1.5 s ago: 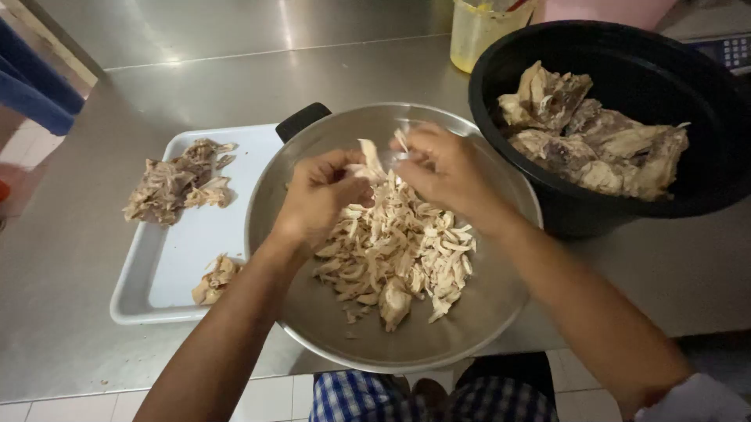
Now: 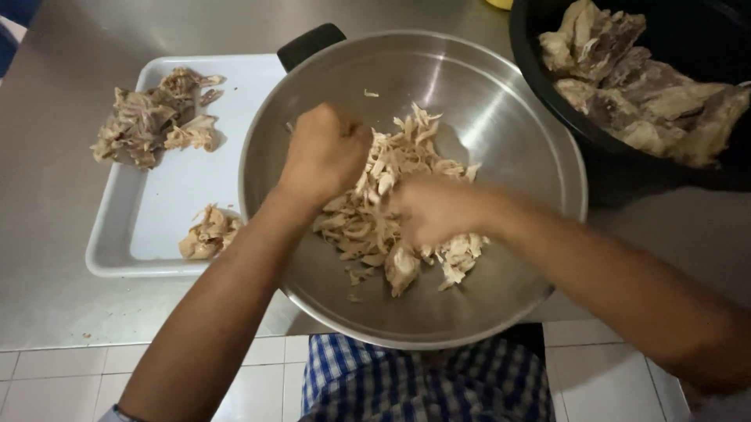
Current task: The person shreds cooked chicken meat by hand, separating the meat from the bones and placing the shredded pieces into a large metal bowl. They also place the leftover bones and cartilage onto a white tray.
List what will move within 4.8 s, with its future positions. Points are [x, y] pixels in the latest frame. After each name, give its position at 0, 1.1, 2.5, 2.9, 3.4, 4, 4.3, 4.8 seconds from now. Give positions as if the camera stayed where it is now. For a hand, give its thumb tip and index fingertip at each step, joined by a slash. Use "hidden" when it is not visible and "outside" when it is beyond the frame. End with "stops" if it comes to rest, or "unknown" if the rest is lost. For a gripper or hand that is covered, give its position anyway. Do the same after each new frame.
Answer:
chunk of cooked white chicken meat: [402, 268] [403, 263] [418, 104] [428, 121] [432, 127] [430, 127] [458, 124] [448, 125]
left hand: [361, 132]/[353, 150] [378, 135]/[371, 152] [408, 139]/[403, 134] [384, 106]/[386, 110] [370, 99]/[375, 91] [402, 112]/[404, 113] [381, 97]/[387, 110] [390, 102]/[395, 81]
right hand: [405, 248]/[407, 239] [427, 279]/[421, 264] [423, 122]/[414, 126] [429, 129]/[415, 134] [421, 125]/[398, 84] [406, 121]/[419, 128] [430, 114]/[437, 118] [415, 112]/[414, 110]

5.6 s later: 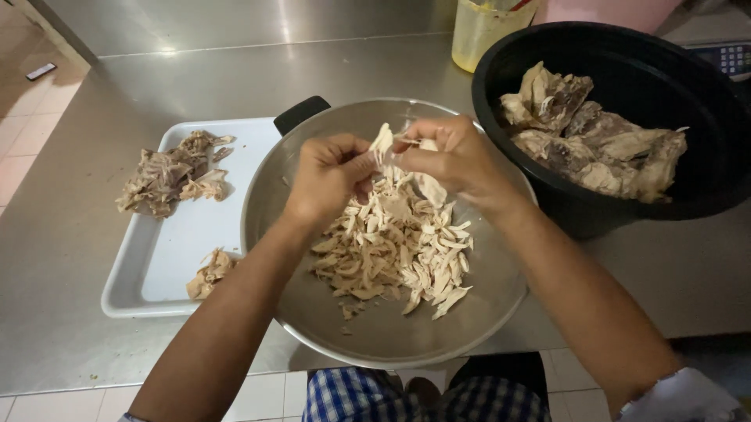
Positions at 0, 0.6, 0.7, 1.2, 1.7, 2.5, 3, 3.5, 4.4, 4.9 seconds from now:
chunk of cooked white chicken meat: [425, 173] [425, 186] [427, 186] [421, 166] [395, 147] [370, 131] [338, 125] [332, 143] [362, 138] [386, 138]
left hand: [373, 156]/[377, 159] [383, 162]/[386, 175] [384, 160]/[387, 177] [367, 165]/[373, 155] [388, 169]/[386, 169] [349, 144]/[347, 139] [327, 147]/[337, 126] [378, 156]/[361, 146] [364, 142]/[363, 132] [398, 162]/[389, 130]
right hand: [390, 160]/[393, 160] [394, 162]/[396, 162] [397, 162]/[400, 161] [421, 158]/[405, 151] [403, 171]/[391, 123] [402, 172]/[400, 172] [399, 209]/[396, 212] [392, 154]/[397, 147] [392, 165]/[391, 130] [398, 162]/[388, 123]

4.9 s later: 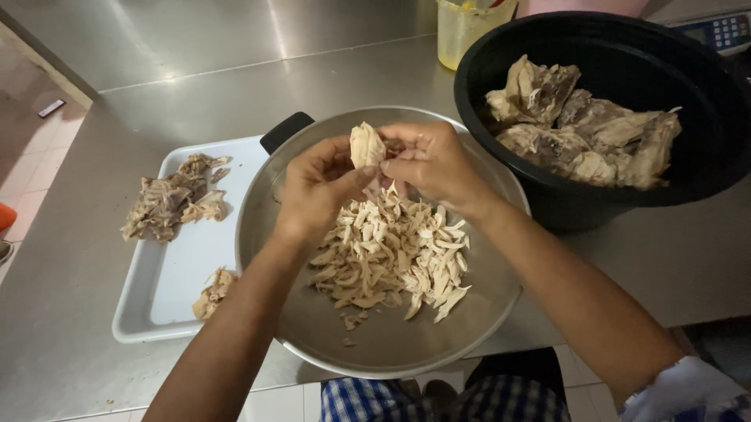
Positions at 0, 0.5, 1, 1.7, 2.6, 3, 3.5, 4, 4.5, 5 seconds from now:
chunk of cooked white chicken meat: [367, 147] [374, 157] [376, 168] [377, 177] [388, 158] [384, 170] [373, 169] [381, 168] [372, 160] [372, 168]
small oblong piece of chicken meat: hidden hidden hidden hidden [354, 184] [388, 311] stops
left hand: [381, 169]/[370, 138] [377, 179]/[373, 155] [375, 182]/[369, 175] [383, 194]/[376, 177] [356, 175]/[351, 161] [383, 216]/[368, 214] [373, 176]/[373, 168] [345, 172]/[355, 161] [373, 176]/[371, 173] [369, 181]/[370, 189]
right hand: [381, 169]/[369, 132] [372, 187]/[370, 147] [375, 196]/[370, 168] [382, 183]/[379, 169] [400, 165]/[396, 147] [394, 175]/[388, 153] [381, 185]/[379, 171] [386, 171]/[375, 152] [378, 176]/[375, 173] [391, 180]/[389, 183]

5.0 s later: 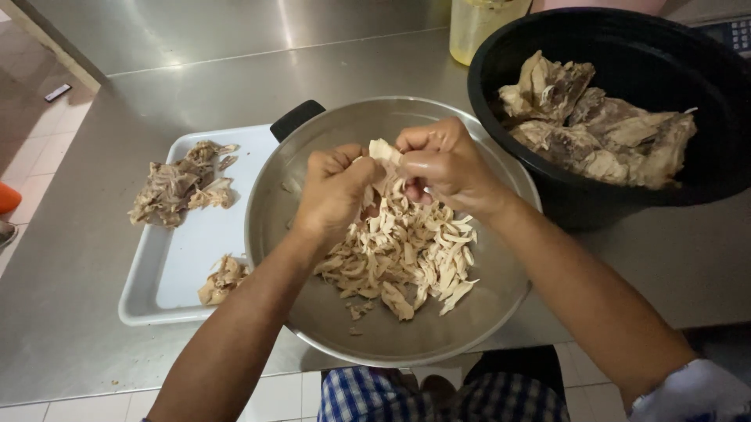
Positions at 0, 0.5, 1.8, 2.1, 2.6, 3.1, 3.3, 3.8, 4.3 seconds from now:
chunk of cooked white chicken meat: [384, 158] [385, 154] [367, 152] [385, 153] [370, 156] [394, 158] [392, 166] [413, 160] [392, 163]
left hand: [380, 172]/[380, 179] [383, 171]/[379, 170] [367, 151]/[366, 167] [390, 165]/[390, 167] [357, 154]/[366, 166] [391, 171]/[392, 181] [395, 175]/[396, 180] [366, 156]/[371, 172] [387, 174]/[390, 188]
right hand: [403, 171]/[400, 173] [392, 173]/[395, 172] [399, 161]/[411, 161] [389, 170]/[401, 172] [399, 156]/[406, 159] [395, 167]/[395, 168] [391, 172]/[392, 177] [424, 156]/[417, 154] [397, 179]/[393, 178]

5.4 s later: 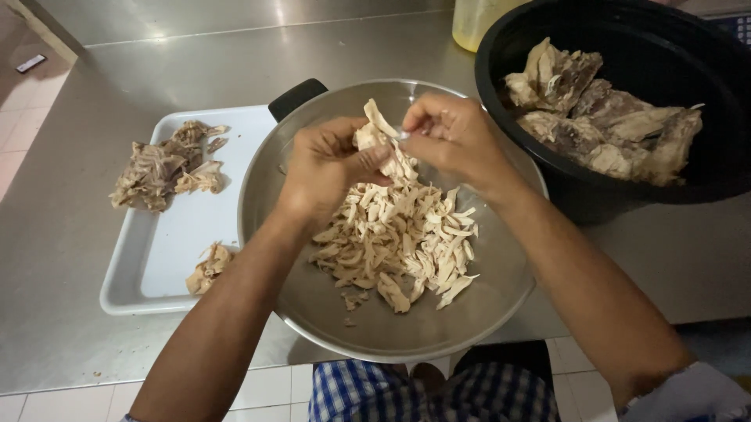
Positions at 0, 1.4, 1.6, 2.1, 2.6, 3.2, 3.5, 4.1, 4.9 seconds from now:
chunk of cooked white chicken meat: [380, 141] [379, 147] [387, 153] [395, 157] [400, 161] [369, 138] [381, 143] [393, 148] [367, 142]
left hand: [389, 146]/[384, 128] [389, 152]/[387, 152] [392, 159]/[394, 160] [398, 159]/[403, 160] [402, 157]/[406, 157] [367, 138]/[373, 136] [384, 157]/[385, 134] [396, 156]/[394, 153] [371, 148]/[369, 147]
right hand: [401, 141]/[401, 127] [399, 162]/[399, 159] [393, 170]/[393, 166] [411, 169]/[413, 172] [420, 160]/[418, 160] [454, 124]/[451, 124] [394, 159]/[394, 145] [412, 153]/[414, 152] [436, 125]/[431, 123]

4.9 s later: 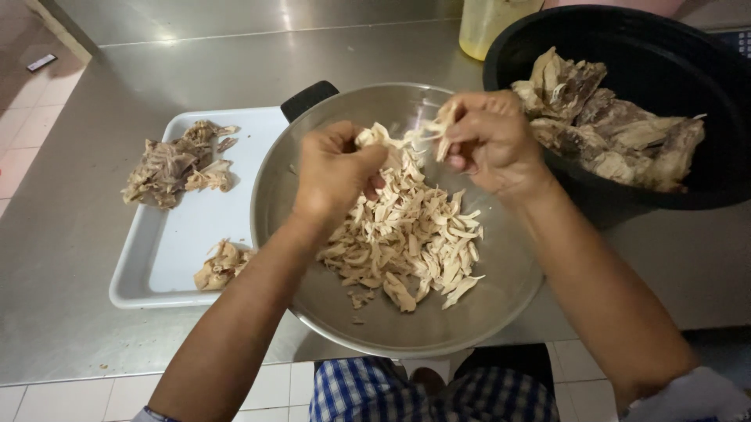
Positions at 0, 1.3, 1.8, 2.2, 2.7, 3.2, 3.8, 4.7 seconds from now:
chunk of cooked white chicken meat: [378, 144] [396, 147] [407, 148] [379, 141] [403, 150] [411, 155] [384, 146] [386, 171]
left hand: [381, 150]/[379, 149] [388, 155]/[399, 148] [395, 162]/[396, 176] [376, 149]/[381, 158] [401, 158]/[399, 177] [378, 149]/[387, 164] [383, 162]/[373, 185] [368, 170]/[372, 181]
right hand: [446, 129]/[440, 127] [412, 151]/[412, 152] [410, 161]/[409, 158] [444, 110]/[443, 123] [409, 168]/[414, 169] [424, 143]/[421, 147] [434, 143]/[436, 148] [389, 185]/[377, 173]

